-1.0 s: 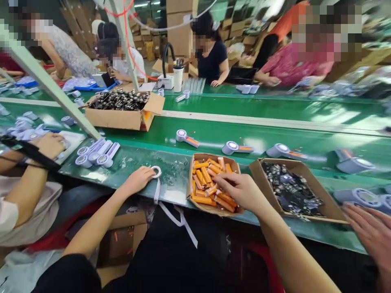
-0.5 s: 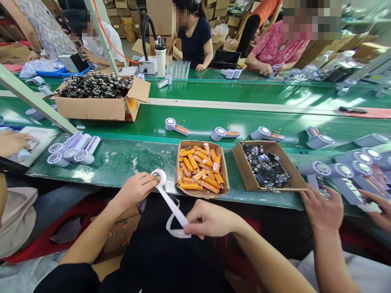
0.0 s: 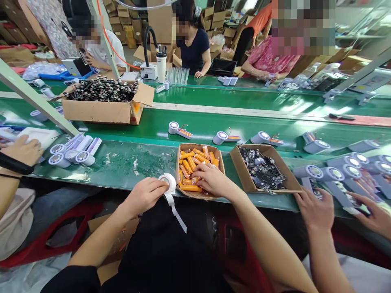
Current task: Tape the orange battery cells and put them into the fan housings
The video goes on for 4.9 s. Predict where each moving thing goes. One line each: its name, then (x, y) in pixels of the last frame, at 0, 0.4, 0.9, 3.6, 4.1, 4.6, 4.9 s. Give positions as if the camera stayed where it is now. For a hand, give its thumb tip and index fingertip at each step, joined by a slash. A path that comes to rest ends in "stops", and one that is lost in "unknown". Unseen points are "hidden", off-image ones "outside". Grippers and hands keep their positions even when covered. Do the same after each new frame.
small white tape roll: (167, 183) (178, 189) (182, 195) (154, 175) stops
lavender fan housing: hidden hidden hidden (77, 149) (173, 137) (179, 136) (181, 138)
orange battery cell: hidden (208, 173) (225, 174) hidden (208, 170) (195, 133) (186, 134)
left hand: (162, 189)/(168, 190) (172, 194)/(179, 194) (176, 196)/(183, 197) (94, 156)/(94, 156) (164, 139)/(166, 142) (182, 133)/(182, 136) (185, 133)/(185, 137)
right hand: (197, 180)/(192, 179) (207, 172)/(214, 170) (217, 168)/(217, 165) unknown

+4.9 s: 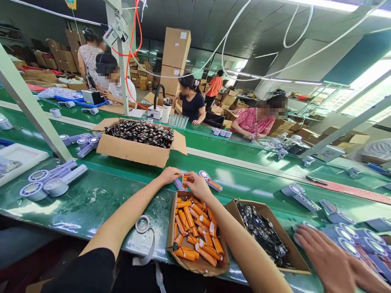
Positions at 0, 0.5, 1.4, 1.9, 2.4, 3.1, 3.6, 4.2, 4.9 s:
small white tape roll: (142, 224) (142, 224) (141, 225) (158, 242) (157, 246) (167, 253) (147, 239) (162, 259) (177, 280)
lavender fan housing: (179, 183) (185, 182) (195, 179) (234, 200) stops
orange battery cell: (185, 181) hidden hidden (241, 207) stops
left hand: (182, 176)/(182, 179) (185, 174)/(184, 178) (143, 229)/(144, 222) (157, 256)/(157, 250) (155, 263)/(158, 260) (166, 274)/(165, 261) (145, 250)/(149, 248) (155, 268)/(167, 267) (171, 288)/(174, 289)
right hand: (184, 182)/(182, 177) (179, 186)/(180, 186) (194, 181)/(195, 183) (170, 291)/outside outside/(166, 266) (185, 267)/(180, 271) outside/(181, 284) (178, 241)/(173, 233) (192, 262)/(179, 256)

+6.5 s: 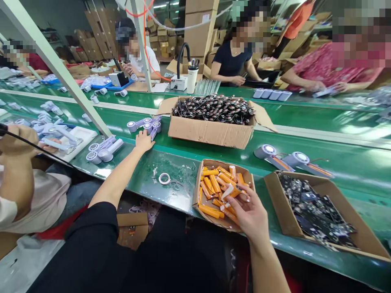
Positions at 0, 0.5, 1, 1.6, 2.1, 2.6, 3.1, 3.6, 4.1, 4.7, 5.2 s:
small white tape roll: (164, 178) (164, 178) (164, 178) (164, 178) (164, 178) (164, 178) (164, 178) (180, 194) (184, 209) (169, 193) (165, 207)
lavender fan housing: (155, 129) (174, 145) (176, 153) (181, 161) (182, 161) (183, 161) (178, 142) (214, 151) stops
orange battery cell: (231, 192) (230, 193) (226, 193) (189, 159) (189, 161) (186, 151) (183, 142) (223, 151) stops
left hand: (156, 142)/(153, 139) (172, 148)/(174, 143) (173, 154)/(173, 156) (183, 155)/(183, 156) (183, 154)/(184, 155) (185, 152)/(186, 155) (176, 147)/(177, 142) (175, 198)/(177, 197) (181, 218)/(183, 216) (164, 197)/(173, 198) (162, 217)/(169, 217)
right hand: (227, 196)/(232, 185) (225, 198)/(231, 187) (223, 199)/(228, 187) (187, 160)/(186, 152) (189, 163)/(189, 157) (182, 166)/(185, 165) (210, 198)/(203, 200) (199, 216)/(197, 200) (202, 214)/(196, 203) (212, 258)/(201, 245) (210, 201)/(208, 191)

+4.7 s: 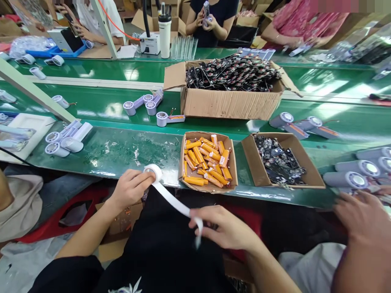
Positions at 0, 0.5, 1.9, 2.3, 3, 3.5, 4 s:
small white tape roll: (153, 173) (149, 189) (185, 198) (191, 215) hidden hidden hidden
lavender fan housing: (150, 98) (150, 98) (150, 98) (150, 98) (167, 99) (152, 142) (154, 156)
orange battery cell: hidden hidden (202, 188) (274, 169) (217, 159) (217, 160) (167, 152)
left hand: (148, 179)/(157, 178) (148, 199)/(155, 197) (188, 206)/(191, 203) (194, 224)/(191, 221) (179, 112)/(176, 102) (142, 143)/(149, 142) (154, 150)/(156, 150)
right hand: (199, 223)/(189, 214) (195, 172)/(192, 164) (197, 193)/(199, 182) (255, 174)/(269, 164) (214, 163)/(218, 154) (215, 164)/(221, 154) (167, 154)/(164, 142)

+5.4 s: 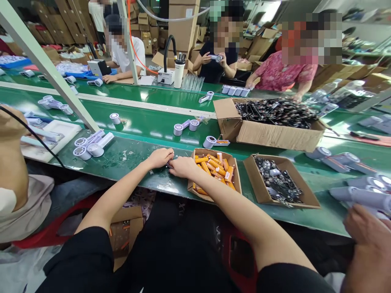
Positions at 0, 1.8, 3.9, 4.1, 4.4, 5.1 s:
large white tape roll: hidden outside (245, 274) (233, 257) (237, 257) (226, 243)
clear plastic wrapper: hidden hidden (222, 256) (230, 267) (233, 266) outside

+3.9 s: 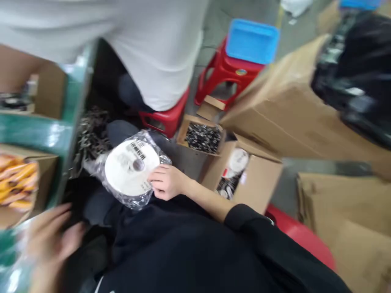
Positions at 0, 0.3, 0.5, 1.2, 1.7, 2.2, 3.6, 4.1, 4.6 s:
large white tape roll: (133, 167) (125, 172) (119, 172) (117, 173) (106, 181) (106, 182) (123, 179) (101, 183) (116, 179)
clear plastic wrapper: (125, 181) (139, 169) (134, 170) (138, 166) (147, 187) (103, 176) (187, 172) (198, 178) (210, 185)
right hand: (157, 185)/(159, 187) (140, 189)/(142, 189) (130, 182)/(127, 174) (144, 153)/(147, 153) (130, 161)/(133, 173) (112, 193)/(121, 171) (209, 159)/(202, 164) unknown

